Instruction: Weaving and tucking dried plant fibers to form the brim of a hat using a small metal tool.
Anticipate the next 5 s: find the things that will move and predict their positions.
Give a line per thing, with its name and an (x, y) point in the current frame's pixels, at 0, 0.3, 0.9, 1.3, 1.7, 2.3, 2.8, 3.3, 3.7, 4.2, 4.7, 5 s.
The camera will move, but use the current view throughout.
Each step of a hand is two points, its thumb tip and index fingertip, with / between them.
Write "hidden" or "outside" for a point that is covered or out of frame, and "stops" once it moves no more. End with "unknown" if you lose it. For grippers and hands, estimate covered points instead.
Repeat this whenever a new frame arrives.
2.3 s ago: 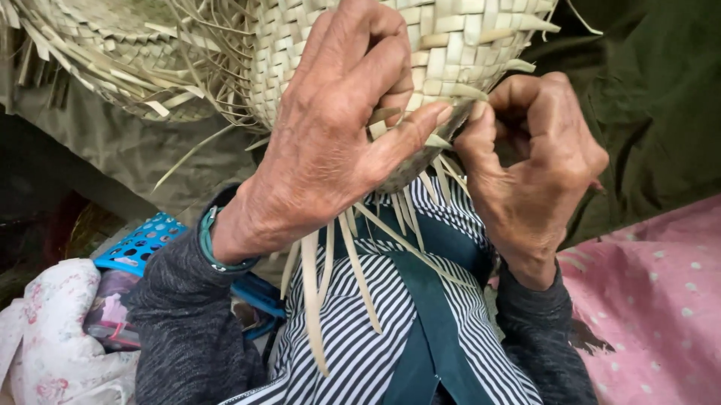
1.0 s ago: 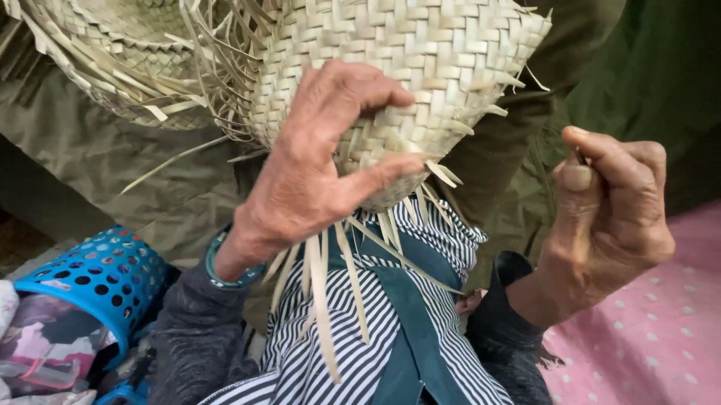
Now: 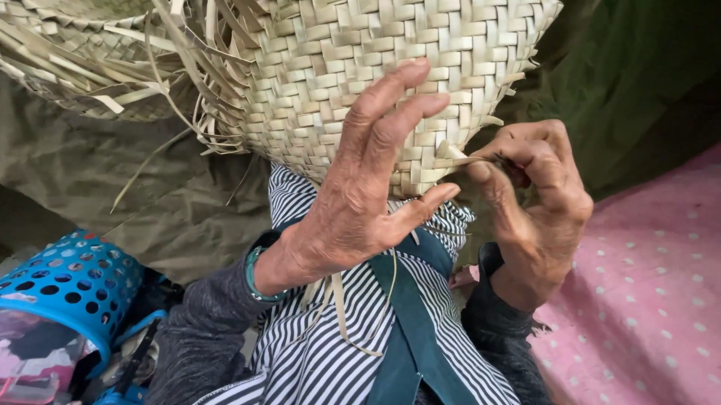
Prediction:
unfinished woven straw hat: (377, 79) (381, 83) (391, 86) (391, 90) (386, 94) (391, 89) (406, 89) (415, 84) (411, 82) (397, 84) (391, 82) (381, 79)
small thin metal tool: hidden hidden hidden hidden hidden hidden hidden hidden hidden hidden (438, 149) (408, 139)
left hand: (461, 185)/(444, 103) (469, 184)/(447, 146) (442, 157)/(442, 135) (460, 170)/(463, 147) (460, 172)/(475, 138) (455, 164)/(453, 155) (465, 169)/(466, 160) (483, 172)/(476, 157) (478, 183)/(473, 163) (434, 157)/(424, 154) (396, 158)/(392, 138) (380, 146)/(381, 138)
right hand: (472, 157)/(485, 154) (497, 166)/(502, 166) (535, 155)/(528, 143) (516, 148)/(524, 168) (504, 133)/(518, 154) (473, 153)/(480, 157) (476, 193)/(469, 172) (492, 173)/(505, 156) (485, 169)/(484, 182) (462, 197)/(439, 169) (474, 143)/(466, 141) (449, 129)/(432, 133)

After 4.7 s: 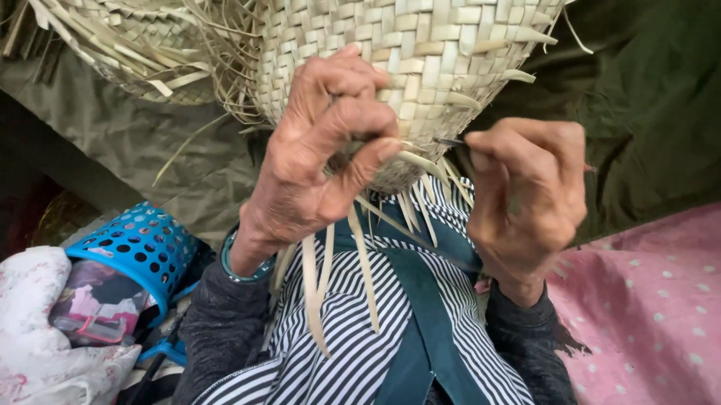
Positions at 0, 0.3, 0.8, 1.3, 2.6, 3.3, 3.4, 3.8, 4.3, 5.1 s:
unfinished woven straw hat: (394, 68) (381, 64) (380, 63) (383, 62) (366, 58) (383, 56) stops
small thin metal tool: (449, 142) (417, 130) (418, 131) (413, 131) (373, 138) (385, 135) (387, 134) (390, 134) (397, 138) (404, 135)
left hand: (397, 148)/(394, 127) (376, 135)/(381, 127) (375, 135)/(371, 129) (376, 132)/(373, 131) (333, 138)/(311, 134) (350, 126)/(320, 132) (355, 129)/(325, 134) (334, 123)/(321, 127) (339, 122)/(317, 136) (372, 123)/(328, 139)
right hand: (490, 137)/(480, 134) (462, 120)/(443, 124) (458, 124)/(445, 123) (442, 126)/(437, 123) (377, 141)/(392, 137) (385, 142)/(411, 136) (383, 141)/(411, 136) (395, 142)/(415, 138) (386, 146)/(425, 140) (394, 137)/(434, 135)

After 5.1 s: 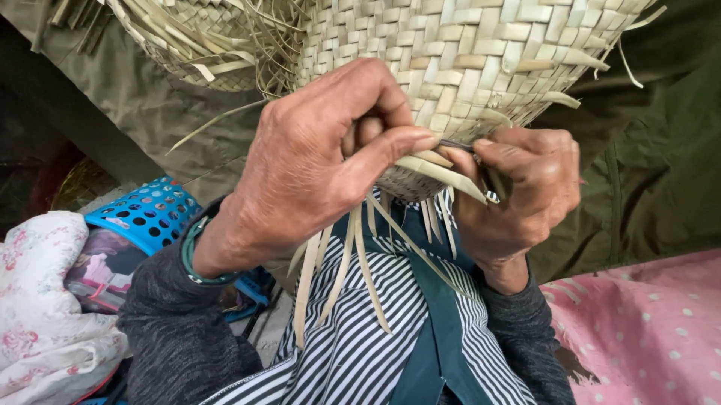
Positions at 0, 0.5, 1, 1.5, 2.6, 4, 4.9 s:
unfinished woven straw hat: (451, 68) (457, 67) (469, 68) (460, 67) (473, 75) (460, 73) (462, 73)
small thin metal tool: (457, 145) (487, 153) (494, 172) (489, 156) (532, 181) (480, 110) (476, 110)
left hand: (434, 131)/(390, 143) (423, 124)/(408, 128) (485, 178)/(445, 135) (454, 163)/(445, 131) (486, 184)/(446, 144) (434, 86)/(420, 52) (428, 84)/(440, 29)
right hand: (447, 147)/(487, 149) (463, 140)/(498, 132) (506, 164)/(494, 149) (486, 142)/(489, 149) (513, 179)/(504, 198) (507, 120)/(508, 101) (523, 123)/(508, 114)

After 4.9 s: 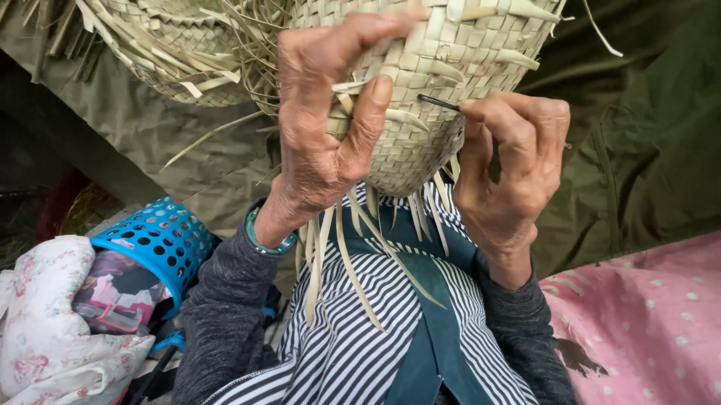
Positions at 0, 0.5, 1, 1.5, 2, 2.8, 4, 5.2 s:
unfinished woven straw hat: (417, 68) (418, 70) (429, 73) (424, 72) (425, 78) (419, 74) (436, 66) (434, 65)
small thin metal tool: (443, 104) (450, 112) (456, 112) (456, 113) (455, 113) (449, 112) (462, 119) (447, 125)
left hand: (384, 80)/(392, 26) (415, 158)/(396, 11) (413, 124)/(381, 8) (404, 150)/(389, 17) (414, 126)/(392, 23) (414, 121)/(405, 19) (428, 107)/(420, 113) (433, 123)/(411, 120)
right hand: (490, 113)/(472, 104) (506, 117)/(481, 111) (512, 121)/(484, 112) (518, 121)/(482, 110) (514, 133)/(473, 115) (477, 109)/(469, 108) (460, 136)/(487, 106) (444, 122)/(457, 105)

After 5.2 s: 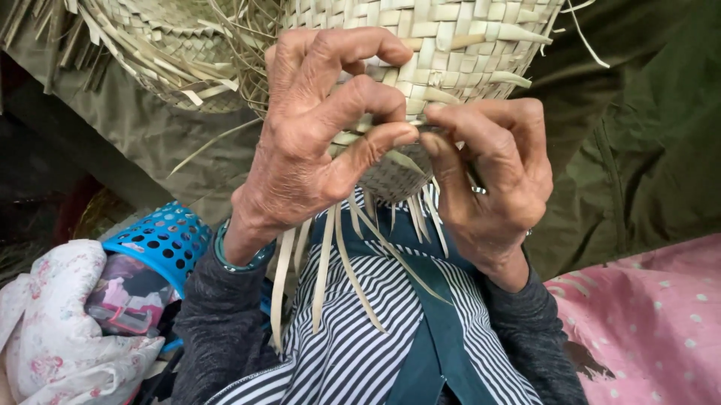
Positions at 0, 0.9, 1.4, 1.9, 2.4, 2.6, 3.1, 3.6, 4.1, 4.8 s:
small thin metal tool: (433, 128) (433, 127) (436, 129) (426, 126) (429, 117) (431, 116) (429, 115) (441, 116) (444, 119) (458, 125)
left hand: (415, 127)/(396, 124) (393, 132)/(389, 136) (393, 127)/(387, 129) (380, 128)/(370, 130) (379, 119)/(375, 112) (386, 113)/(376, 110) (383, 111)/(373, 107) (400, 97)/(375, 112) (413, 98)/(387, 112) (399, 105)/(391, 117)
right hand: (431, 125)/(442, 108) (448, 127)/(461, 113) (454, 138)/(469, 128) (434, 127)/(458, 122) (422, 124)/(461, 115) (424, 121)/(462, 117) (419, 119)/(461, 116) (418, 121)/(481, 115) (417, 122)/(478, 117) (429, 121)/(473, 121)

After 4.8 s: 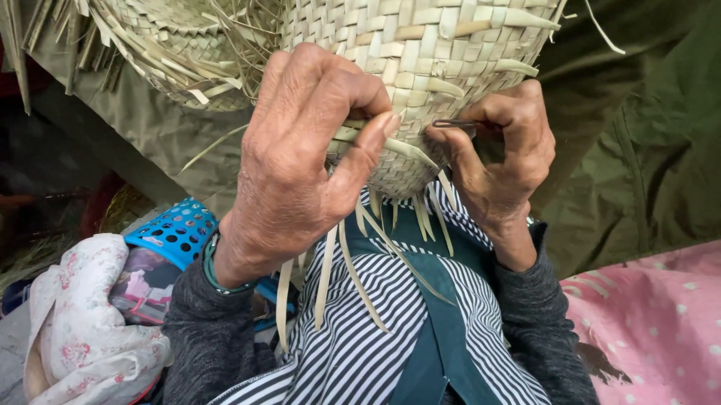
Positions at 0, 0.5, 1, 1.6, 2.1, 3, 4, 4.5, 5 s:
unfinished woven straw hat: (417, 68) (419, 68) (425, 67) (421, 65) (403, 63) (379, 78) (389, 74) (383, 77) (380, 79)
small thin metal tool: (457, 123) (459, 122) (464, 120) (472, 158) (460, 126) (530, 129) (475, 145) (452, 152) (426, 140)
left hand: (387, 104)/(378, 116) (398, 95)/(372, 105) (448, 87)/(397, 100) (430, 132)/(425, 114) (426, 134)/(417, 125) (375, 131)/(363, 110) (409, 175)/(353, 74) (402, 148)/(374, 83) (398, 151)/(378, 91)
right hand: (427, 118)/(472, 118) (430, 111)/(470, 121) (445, 106)/(472, 122) (459, 132)/(473, 116) (450, 124)/(455, 139) (556, 152)/(556, 116) (438, 189)/(443, 181) (511, 153)/(473, 151) (479, 143)/(445, 136)

